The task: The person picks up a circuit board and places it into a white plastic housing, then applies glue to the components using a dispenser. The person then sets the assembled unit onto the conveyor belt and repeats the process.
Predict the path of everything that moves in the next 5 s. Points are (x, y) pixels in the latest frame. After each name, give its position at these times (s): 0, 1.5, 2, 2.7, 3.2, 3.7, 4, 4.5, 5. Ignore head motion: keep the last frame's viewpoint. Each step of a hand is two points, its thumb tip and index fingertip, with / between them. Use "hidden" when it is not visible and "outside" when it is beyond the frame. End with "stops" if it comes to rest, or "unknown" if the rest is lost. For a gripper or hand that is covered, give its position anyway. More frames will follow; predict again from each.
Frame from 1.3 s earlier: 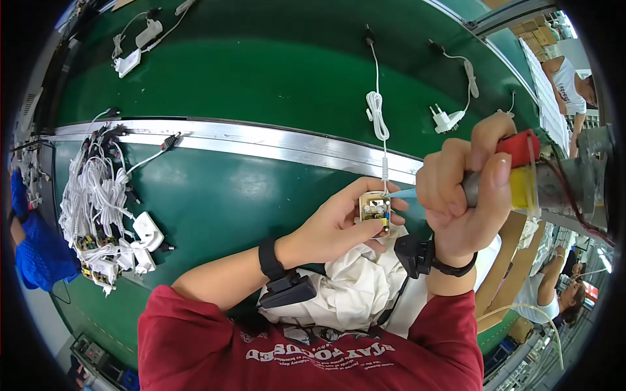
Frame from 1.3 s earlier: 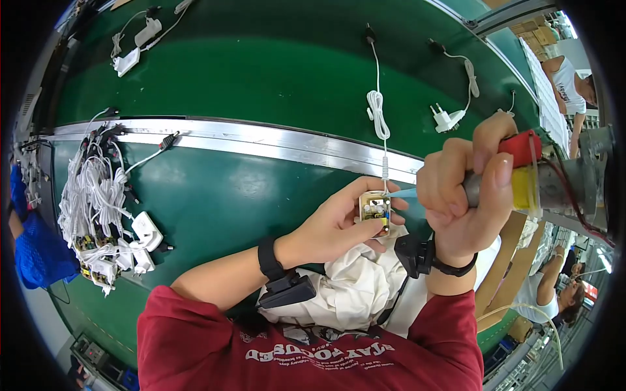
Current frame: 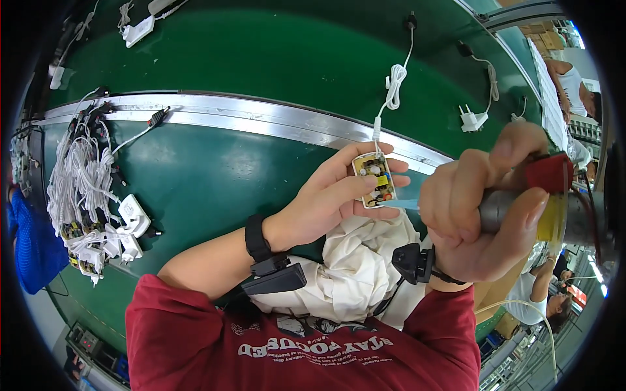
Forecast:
glue dispenser with blue nozzle: (543, 213) (555, 213) (548, 210) (546, 185) (531, 184) (526, 199) (529, 195) (518, 200) (527, 176)
white power adapter with cable: (374, 180) (420, 94) stops
white power adapter with cable: (138, 31) (152, 12) outside (373, 208) (361, 199) (347, 175) (346, 172) (353, 175) (354, 168)
left hand: (374, 178)/(389, 149) (196, 7)/outside outside/(281, 0) (371, 215)/(391, 178) (366, 210)/(386, 173) (351, 176)/(368, 146) (350, 174)/(369, 145) (357, 171)/(377, 145) (357, 164)/(376, 142)
right hand: (552, 192)/(502, 155) (521, 184)/(481, 134) (511, 178)/(467, 137) (532, 138)/(489, 121) (524, 142)/(481, 129) (519, 180)/(470, 151) (522, 172)/(471, 145) (505, 189)/(454, 148) (507, 160)/(450, 98)

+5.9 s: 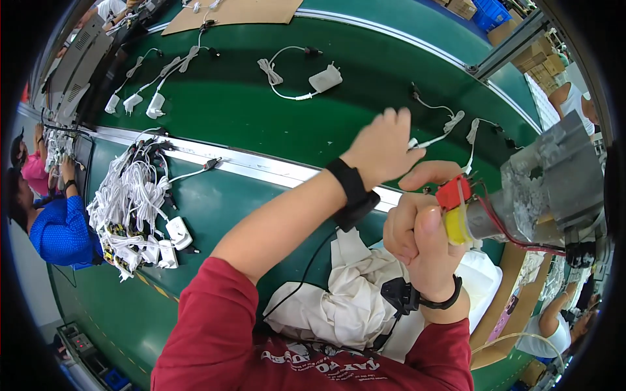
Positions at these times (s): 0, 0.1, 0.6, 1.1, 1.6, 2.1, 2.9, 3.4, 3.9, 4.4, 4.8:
glue dispenser with blue nozzle: (474, 220) (473, 220) (470, 224) (469, 220) (496, 192) (463, 195) (446, 211) (437, 210) (437, 226) (454, 225) (457, 225)
white power adapter with cable: (407, 148) (420, 166) (420, 166) (420, 166) (420, 166) (420, 166) (420, 166) (420, 166) (420, 166) (420, 166) hidden
white power adapter with cable: (326, 79) (326, 79) (325, 108) (344, 168) (361, 226) (358, 234) (345, 218) (347, 218) (346, 225) (370, 198) (372, 136)
left hand: (412, 145)/(399, 113) (402, 108)/(374, 85) (349, 105)/(341, 101) outside (368, 224)/(373, 202) (368, 247)/(383, 219) (358, 224)/(371, 203) (354, 211)/(374, 202) (347, 207)/(378, 207) (384, 174)/(404, 171) (389, 150)/(380, 124)
right hand: (431, 211)/(411, 179) (429, 209)/(410, 181) (419, 214)/(404, 187) (421, 204)/(403, 183) (465, 159)/(436, 149) (455, 170)/(429, 168) (447, 201)/(419, 190) (439, 203)/(410, 177) (431, 221)/(413, 202) (456, 211)/(418, 169) (433, 207)/(406, 174)

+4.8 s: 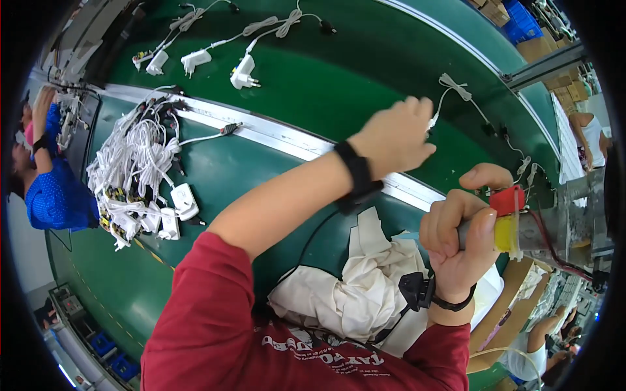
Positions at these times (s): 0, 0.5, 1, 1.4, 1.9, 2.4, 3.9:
glue dispenser with blue nozzle: (514, 235) (512, 230) (504, 223) (498, 224) (504, 221) (526, 205) (501, 220)
white power adapter with cable: (426, 127) (443, 139) stops
white power adapter with cable: (243, 72) (243, 72) (243, 72) (294, 70) (456, 73) (392, 228) (378, 208)
left hand: (428, 143)/(423, 115) (271, 11)/(280, 3) outside (305, 80)/(298, 62) (448, 48)/(434, 46) (393, 235)/(405, 210) (383, 211)/(399, 189)
right hand: (500, 213)/(469, 175) (476, 211)/(452, 179) (462, 203)/(444, 179) (457, 203)/(440, 184) (466, 197)/(450, 182) (503, 172)/(476, 156) (506, 204)/(471, 192)

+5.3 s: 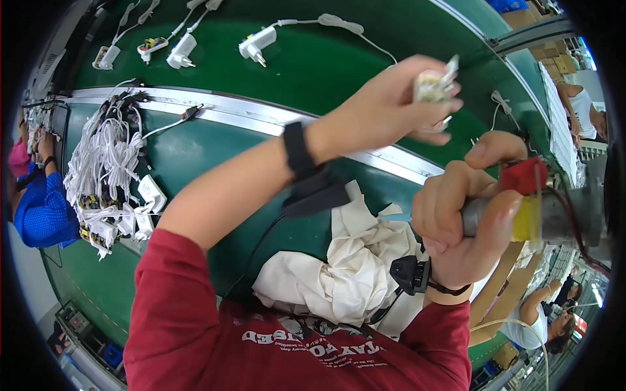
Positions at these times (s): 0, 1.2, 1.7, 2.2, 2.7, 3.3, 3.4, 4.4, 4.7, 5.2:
glue dispenser with blue nozzle: (526, 218) (547, 191) (537, 182) (532, 178) (526, 188) (509, 190) (509, 189) (522, 181) (524, 189) (530, 184)
white power adapter with cable: (432, 92) (459, 123) stops
white power adapter with cable: (257, 44) (373, 169) (387, 199) (382, 196) (371, 175) (374, 175) (374, 175) (413, 105) stops
white power adapter with cable: (182, 51) (182, 51) (182, 51) (182, 51) (182, 51) (182, 51) (182, 51) (182, 51) (311, 45) (382, 84)
left hand: (442, 109)/(453, 79) (387, 172)/(383, 149) (387, 219)/(402, 189) (386, 219)/(402, 187) (375, 187)/(390, 160) (356, 150)/(393, 159) (356, 150)/(393, 158) (351, 66)/(342, 36) (311, 73)/(295, 55) (379, 119)/(375, 105)
right hand: (526, 203)/(476, 151) (538, 150)/(495, 126) (529, 146)/(494, 140) (527, 143)/(490, 138) (527, 173)/(486, 156) (501, 180)/(467, 157) (497, 179)/(466, 156) (502, 157)/(466, 127) (489, 163)/(459, 132) (500, 149)/(473, 128)

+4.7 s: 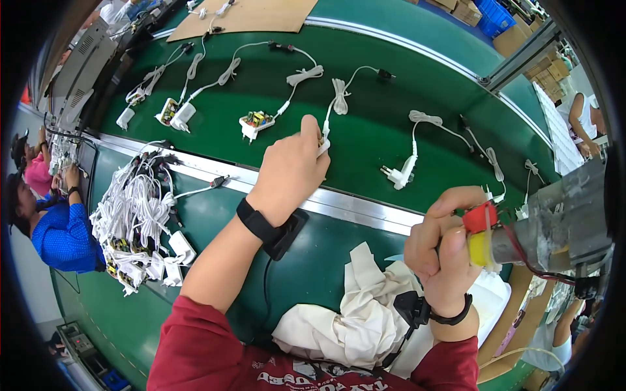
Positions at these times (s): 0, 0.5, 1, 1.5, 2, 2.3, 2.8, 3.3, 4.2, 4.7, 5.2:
glue dispenser with blue nozzle: (494, 246) (503, 239) (489, 217) (478, 210) (466, 216) (460, 217) (467, 206) (473, 194) (455, 184) (432, 185) (430, 185)
white power adapter with cable: (319, 147) (366, 185) (376, 245) (371, 236) (362, 223) (365, 221) (376, 214) (436, 166) stops
white power adapter with cable: (256, 123) (256, 123) (256, 123) (256, 123) (256, 123) (256, 123) (256, 123) (329, 131) (368, 230) (361, 217) (351, 208)
left hand: (324, 151)/(310, 134) (383, 192)/(381, 177) (381, 262)/(394, 236) (378, 255)/(389, 228) (373, 234)/(383, 213) (369, 220)/(388, 210) (384, 208)/(398, 198) (339, 126)/(327, 112) (382, 254)/(393, 227) (378, 240)/(387, 213) (373, 226)/(385, 203)
right hand: (456, 234)/(441, 205) (469, 218)/(454, 198) (475, 192)/(456, 192) (477, 194)/(454, 191) (463, 209)/(443, 201) (461, 204)/(436, 190) (474, 195)/(440, 167) (475, 178)/(435, 157) (469, 167)/(441, 177) (450, 169)/(423, 166) (442, 175)/(425, 171)

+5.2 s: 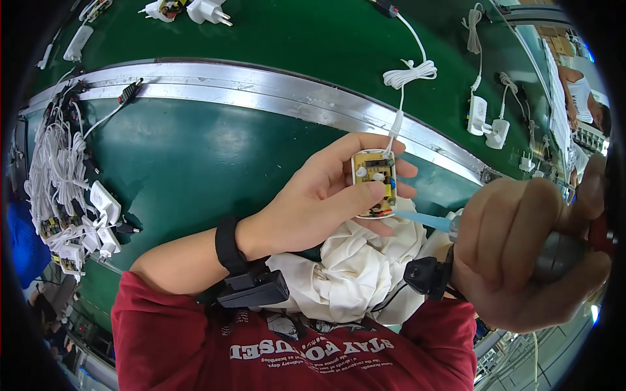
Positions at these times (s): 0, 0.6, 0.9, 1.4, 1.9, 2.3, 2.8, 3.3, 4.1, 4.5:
glue dispenser with blue nozzle: (577, 259) (574, 268) (591, 249) (588, 218) (596, 204) (597, 205) (590, 204) (588, 224) (588, 227) (603, 251)
white power adapter with cable: (374, 183) (386, 186) (430, 109) (487, 122) stops
white power adapter with cable: (207, 10) (207, 10) (207, 10) outside (356, 103) (382, 188) (375, 180) (373, 166) (389, 167) (449, 27)
left hand: (382, 185)/(400, 142) (386, 165)/(409, 146) (446, 131)/(453, 90) outside (375, 116)/(353, 91) (394, 202)/(407, 164) (389, 193)/(401, 156) (383, 166)/(398, 133) (393, 147)/(409, 132) (437, 84)/(435, 45)

